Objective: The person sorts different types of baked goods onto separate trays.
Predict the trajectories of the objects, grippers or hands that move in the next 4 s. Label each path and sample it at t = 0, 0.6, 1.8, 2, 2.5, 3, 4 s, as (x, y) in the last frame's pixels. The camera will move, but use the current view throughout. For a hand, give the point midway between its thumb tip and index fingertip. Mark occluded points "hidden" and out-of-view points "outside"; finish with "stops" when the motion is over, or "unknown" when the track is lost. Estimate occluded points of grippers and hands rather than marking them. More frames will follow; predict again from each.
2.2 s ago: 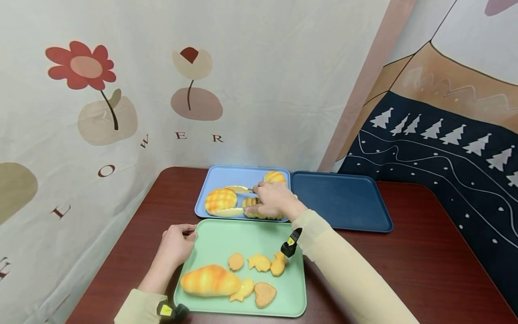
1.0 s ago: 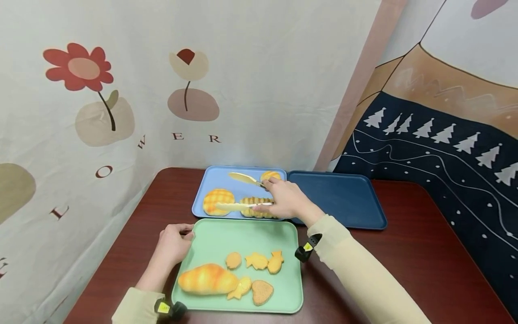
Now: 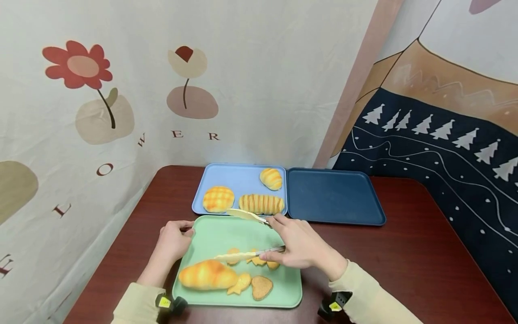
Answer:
cream-tipped metal tongs: (261, 237) (257, 256) (249, 270) (249, 270) (251, 265) (260, 240) (266, 194)
long croissant-shaped bread: (207, 275) (207, 275) (208, 276) (208, 275) (208, 271) (213, 241) (227, 190)
right hand: (255, 236) (250, 255) (248, 275) (250, 277) (249, 269) (255, 244) (265, 196)

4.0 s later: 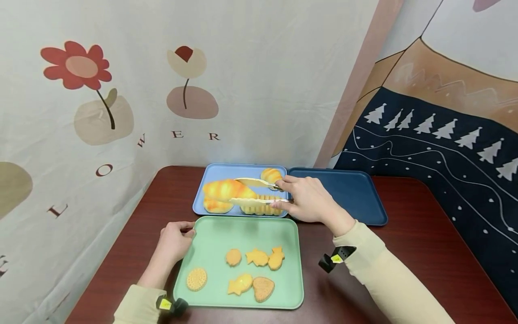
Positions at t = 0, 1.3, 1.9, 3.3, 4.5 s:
cream-tipped metal tongs: (267, 193) (265, 174) (263, 175) (265, 172) (287, 197)
long croissant-shaped bread: (227, 190) (237, 174) stops
right hand: (265, 196) (261, 176) (261, 182) (260, 173) (282, 199)

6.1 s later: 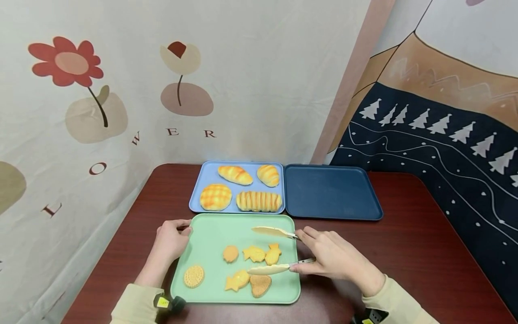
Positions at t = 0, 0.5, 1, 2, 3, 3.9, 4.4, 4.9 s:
cream-tipped metal tongs: (291, 251) (291, 252) (287, 253) (288, 253) (313, 224) (338, 206) (342, 205) (342, 206)
fish-shaped cookie: (254, 254) (254, 254) (254, 254) (255, 255) (277, 219) (308, 197) (315, 197) (317, 200)
right hand: (284, 252) (286, 254) (283, 257) (285, 258) (309, 228) (335, 210) (340, 207) (340, 208)

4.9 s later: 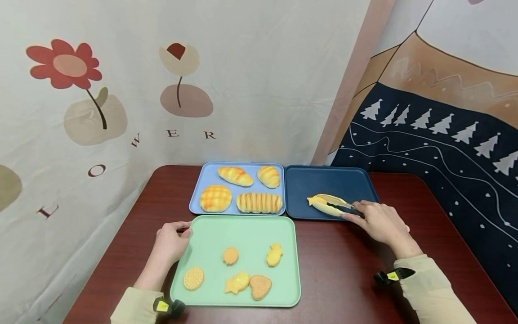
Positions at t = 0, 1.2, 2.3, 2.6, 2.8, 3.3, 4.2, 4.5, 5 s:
cream-tipped metal tongs: (343, 208) (332, 228) (307, 257) (306, 257) (306, 257) (306, 257) (307, 256) (310, 251) (323, 236)
fish-shaped cookie: (274, 256) (274, 256) (274, 256) (274, 256) (274, 256) (275, 254) (275, 253) (277, 247) (289, 230)
right hand: (341, 209) (327, 230) (306, 263) (304, 263) (304, 263) (304, 262) (305, 261) (307, 255) (321, 242)

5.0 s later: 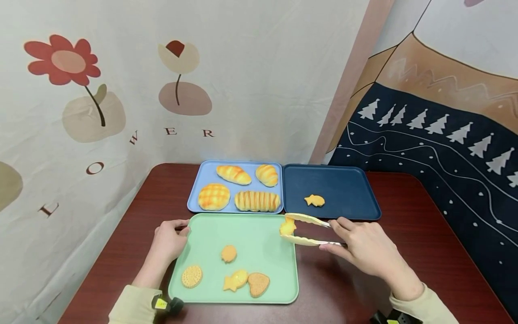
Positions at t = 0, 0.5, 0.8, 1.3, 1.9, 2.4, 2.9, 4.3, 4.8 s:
cream-tipped metal tongs: (321, 234) (338, 219) (348, 215) (360, 210) (368, 211) (370, 211) (371, 210) (322, 218) (296, 229)
fish-shaped cookie: (287, 228) (305, 211) (316, 206) (331, 199) (343, 199) stops
right hand: (319, 239) (337, 226) (347, 220) (359, 215) (367, 214) (369, 219) (368, 216) (318, 220) (293, 234)

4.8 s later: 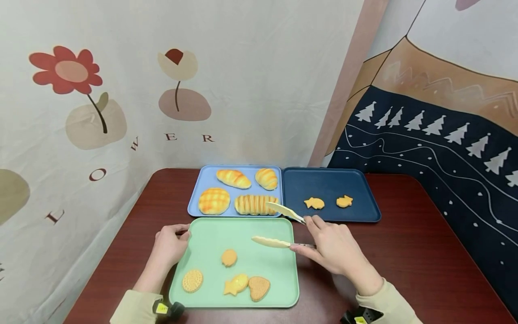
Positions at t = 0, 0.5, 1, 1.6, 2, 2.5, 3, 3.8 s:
cream-tipped metal tongs: (295, 231) (281, 241) (271, 249) (264, 253) (262, 255) (262, 256) (262, 256) (266, 249)
small round shell-shaped cookie: (229, 257) (229, 257) (229, 257) (229, 257) (229, 257) (229, 257) (229, 256) (233, 248)
right hand: (292, 236) (275, 244) (265, 252) (260, 258) (258, 258) (259, 261) (259, 262) (263, 254)

